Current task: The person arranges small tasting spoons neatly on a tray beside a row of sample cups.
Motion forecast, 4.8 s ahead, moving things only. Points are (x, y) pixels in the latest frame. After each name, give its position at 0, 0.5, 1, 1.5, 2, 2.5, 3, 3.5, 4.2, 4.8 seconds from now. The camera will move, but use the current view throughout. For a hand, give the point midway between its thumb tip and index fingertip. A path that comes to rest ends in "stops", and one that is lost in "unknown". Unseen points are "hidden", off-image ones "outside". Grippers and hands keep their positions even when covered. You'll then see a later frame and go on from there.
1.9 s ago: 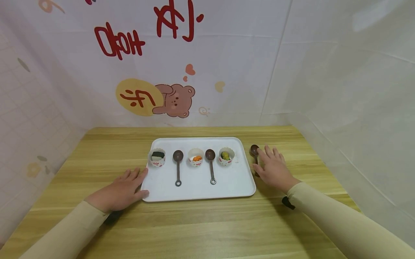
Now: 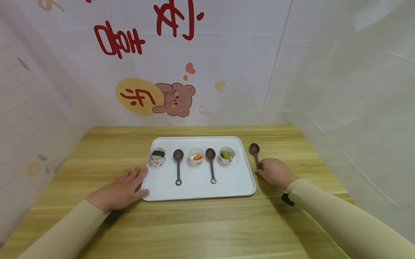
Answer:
brown plastic tasting spoon: (255, 156) (255, 156) (255, 156) (254, 156) (254, 156) (255, 152) (250, 152) (244, 157) stops
right hand: (260, 173) (260, 173) (260, 171) (260, 171) (260, 170) (259, 166) (254, 166) (248, 172) stops

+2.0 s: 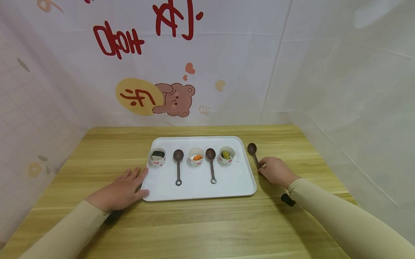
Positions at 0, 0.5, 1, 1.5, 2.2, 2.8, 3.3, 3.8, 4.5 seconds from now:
brown plastic tasting spoon: (254, 156) (255, 151) (250, 152) (244, 157) (242, 159) (242, 159) (241, 159) stops
right hand: (260, 170) (259, 166) (254, 166) (249, 172) (247, 175) (247, 175) (247, 176) (246, 177) (245, 179)

